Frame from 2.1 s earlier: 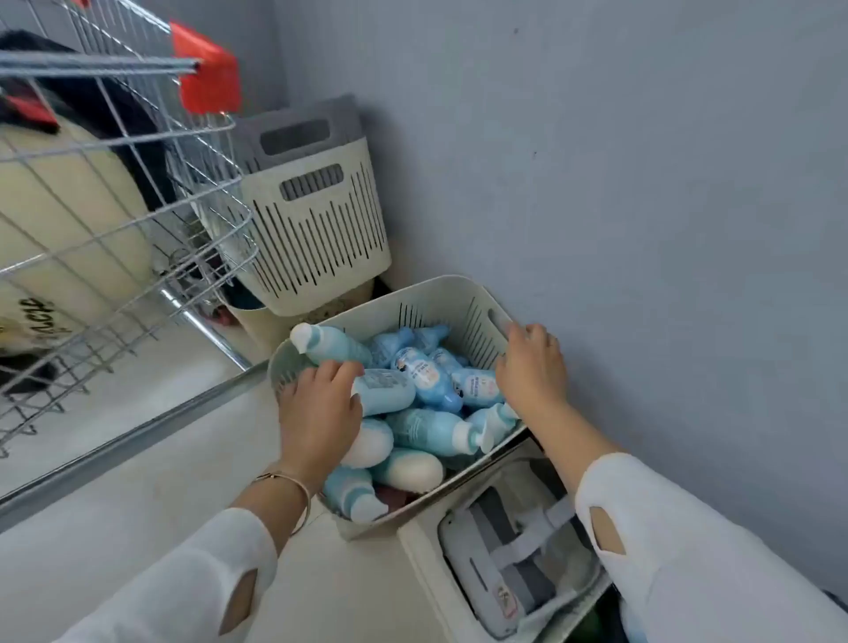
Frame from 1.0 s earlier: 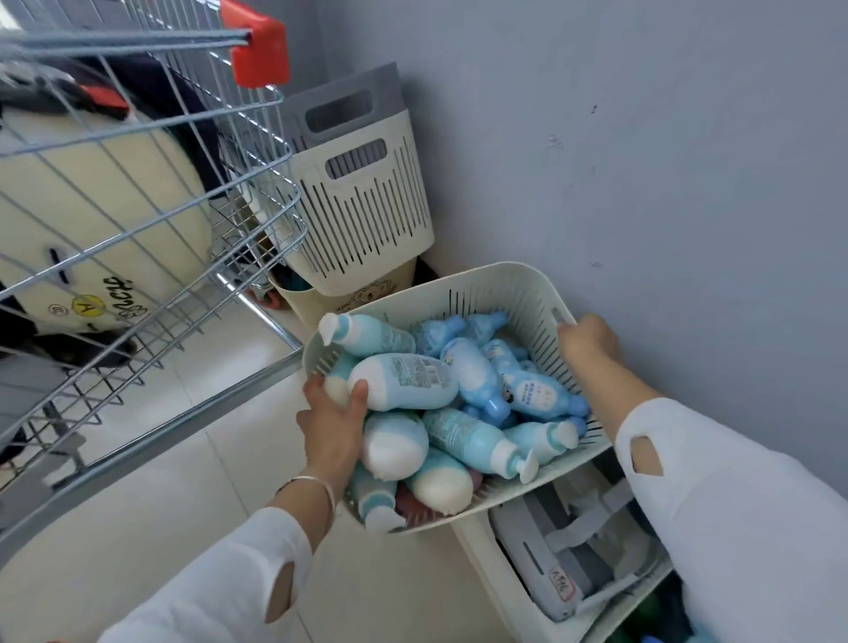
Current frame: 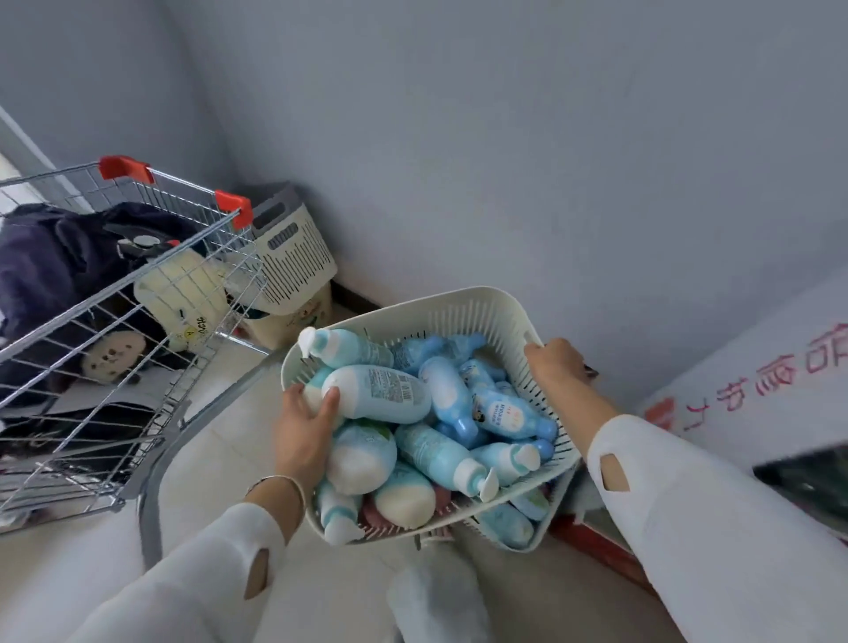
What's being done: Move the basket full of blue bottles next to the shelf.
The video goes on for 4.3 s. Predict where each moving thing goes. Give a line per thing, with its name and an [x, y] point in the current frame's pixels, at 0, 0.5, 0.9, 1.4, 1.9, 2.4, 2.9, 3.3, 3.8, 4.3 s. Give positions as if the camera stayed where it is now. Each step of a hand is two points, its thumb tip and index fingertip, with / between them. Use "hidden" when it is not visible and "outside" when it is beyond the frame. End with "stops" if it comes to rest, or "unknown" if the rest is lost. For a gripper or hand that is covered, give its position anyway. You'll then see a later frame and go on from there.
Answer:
white slotted basket of blue bottles: [427, 414] outside outside outside outside outside outside outside outside hidden
left hand: [337, 385]/[306, 378] outside/[526, 596] outside outside outside outside outside outside unknown
right hand: [533, 345]/[544, 354] outside outside outside outside outside outside outside outside unknown

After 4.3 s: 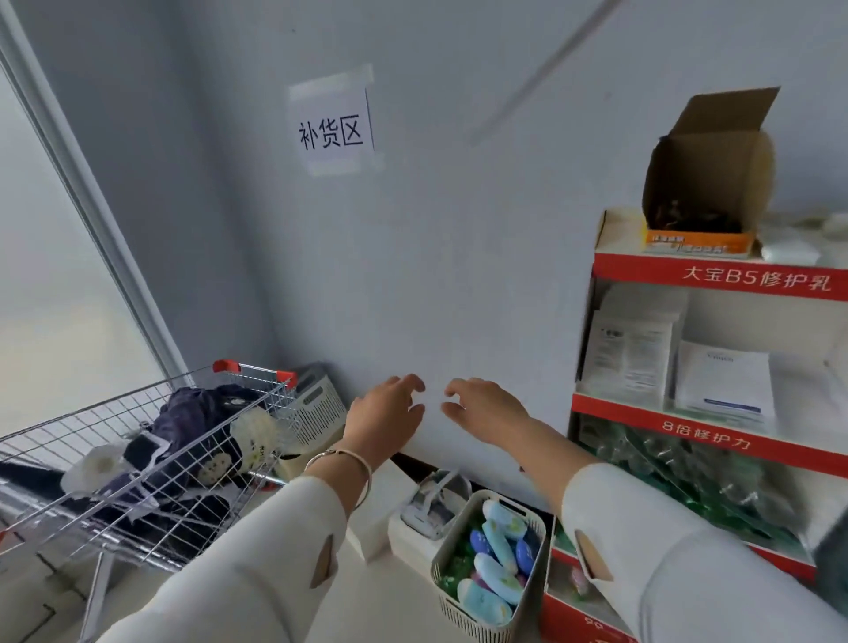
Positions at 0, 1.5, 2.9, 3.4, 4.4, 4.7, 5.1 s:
white basket of assorted colorful bottles: [490, 563] [490, 563] [489, 580] [462, 615] [464, 635] [459, 620] [495, 604]
left hand: [420, 398]/[423, 383] [397, 350]/[395, 343] [419, 573]/[423, 560] [408, 597]/[402, 572] outside/[372, 615] [383, 626]/[373, 616] [408, 579]/[399, 567]
right hand: [442, 400]/[446, 387] [416, 336]/[412, 334] [490, 514]/[500, 500] [482, 538]/[491, 538] [500, 558]/[507, 562] [509, 536]/[516, 539] [584, 548]/[590, 549]

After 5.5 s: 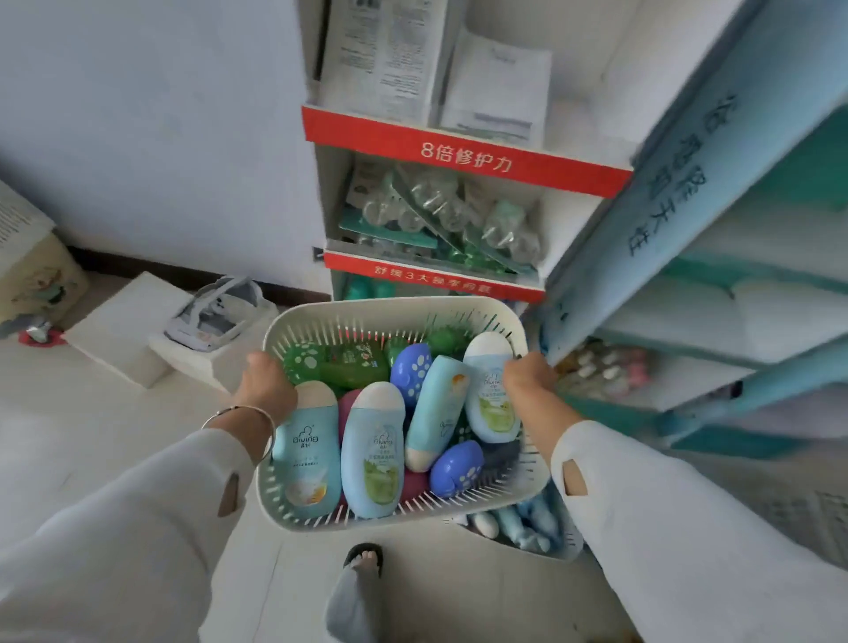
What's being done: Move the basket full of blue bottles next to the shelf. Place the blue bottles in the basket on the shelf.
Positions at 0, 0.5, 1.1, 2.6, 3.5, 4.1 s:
white basket of assorted colorful bottles: [401, 411] [625, 460] outside outside outside outside
left hand: [277, 385]/[264, 371] [518, 363]/[504, 340] [743, 427]/[731, 416] outside outside outside
right hand: [518, 365]/[524, 365] [766, 485]/[764, 496] outside outside outside outside

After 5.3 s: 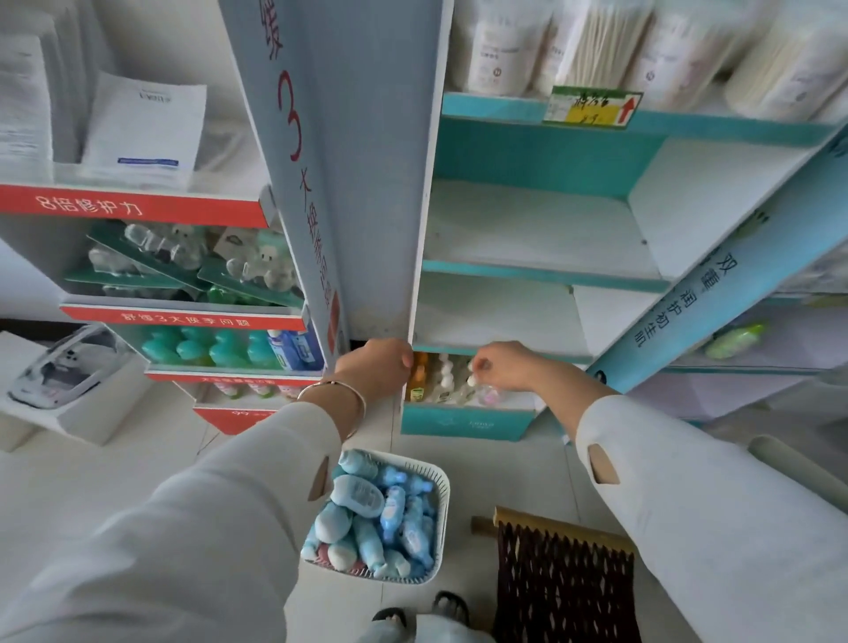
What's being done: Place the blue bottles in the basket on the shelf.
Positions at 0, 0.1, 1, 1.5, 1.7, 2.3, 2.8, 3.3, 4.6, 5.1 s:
small blue baby lotion bottle: [392, 512] [392, 512] [392, 512] [392, 512] [392, 512] [392, 512] [392, 512] [392, 512] [397, 448] [406, 422]
left hand: [404, 362]/[406, 365] [406, 355]/[409, 358] [417, 359]/[426, 361] [369, 378]/[378, 376] [357, 384]/[365, 380] [378, 459]/[381, 461] [392, 472]/[393, 472] [411, 512]/[406, 504] [408, 462]/[393, 442] [429, 433]/[426, 434]
right hand: [475, 370]/[474, 376] [477, 363]/[478, 368] [469, 357]/[468, 360] [416, 372]/[418, 377] [395, 372]/[393, 380] [392, 448]/[392, 450] [401, 464]/[398, 464] [424, 497]/[418, 494] [398, 440]/[392, 435] [417, 420]/[405, 416]

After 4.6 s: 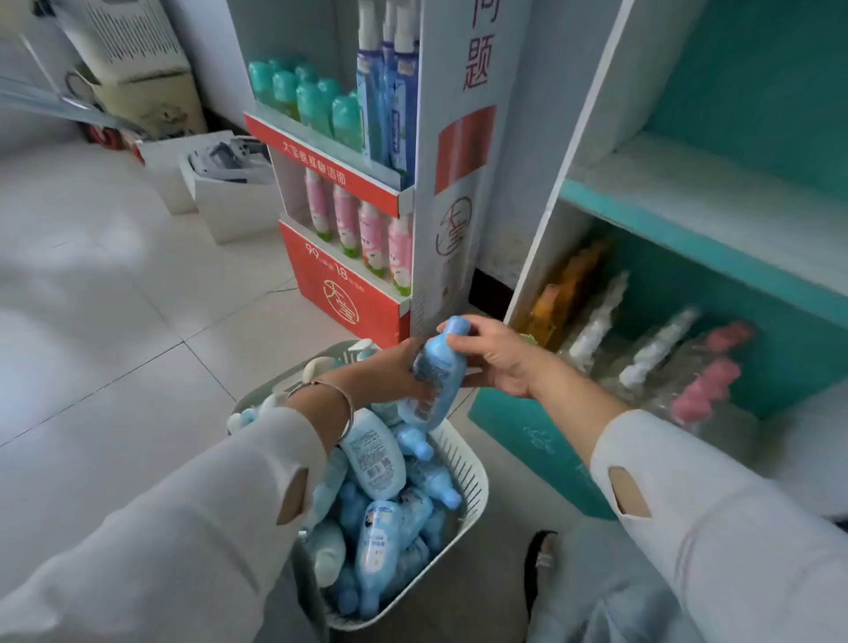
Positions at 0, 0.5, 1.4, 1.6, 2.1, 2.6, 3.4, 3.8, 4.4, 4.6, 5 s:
small blue baby lotion bottle: [435, 375] [471, 314] [341, 383] [344, 400] [350, 383] [382, 276] [694, 135] [681, 112] [674, 120] [686, 117] [705, 113]
small blue baby lotion bottle: [376, 550] [376, 550] [376, 550] [374, 553] [358, 552] [435, 402] [799, 109] [729, 104] [699, 88] [729, 62] [729, 62]
left hand: [433, 388]/[432, 348] [496, 330]/[490, 334] [350, 403]/[355, 372] [350, 423]/[349, 393] [358, 406]/[357, 369] [407, 302]/[391, 267] [819, 99]/[781, 96] [745, 94]/[714, 56] [723, 108]/[704, 64] [737, 103]/[720, 64] [734, 103]/[717, 37]
right hand: [440, 342]/[436, 330] [490, 294]/[472, 282] [385, 489]/[375, 484] [383, 517]/[373, 510] [383, 532]/[352, 516] [419, 417]/[423, 393] [752, 132]/[730, 121] [693, 104]/[714, 107] [694, 104]/[734, 95] [722, 117]/[702, 93] [705, 123]/[722, 92]

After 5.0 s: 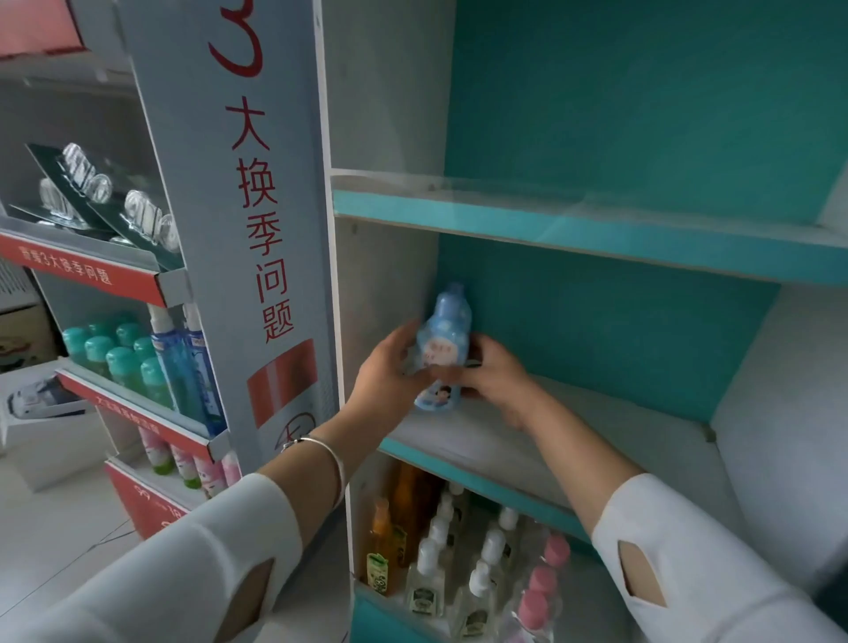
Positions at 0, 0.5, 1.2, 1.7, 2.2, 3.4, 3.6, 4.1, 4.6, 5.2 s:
small blue baby lotion bottle: [440, 355] [436, 337] [440, 346] stops
left hand: [437, 364]/[418, 317] [385, 394]/[402, 382] [268, 532]/[286, 515] outside outside outside outside outside outside outside
right hand: [431, 371]/[439, 346] [424, 351]/[444, 332] [318, 460]/[315, 463] outside outside outside outside outside outside outside

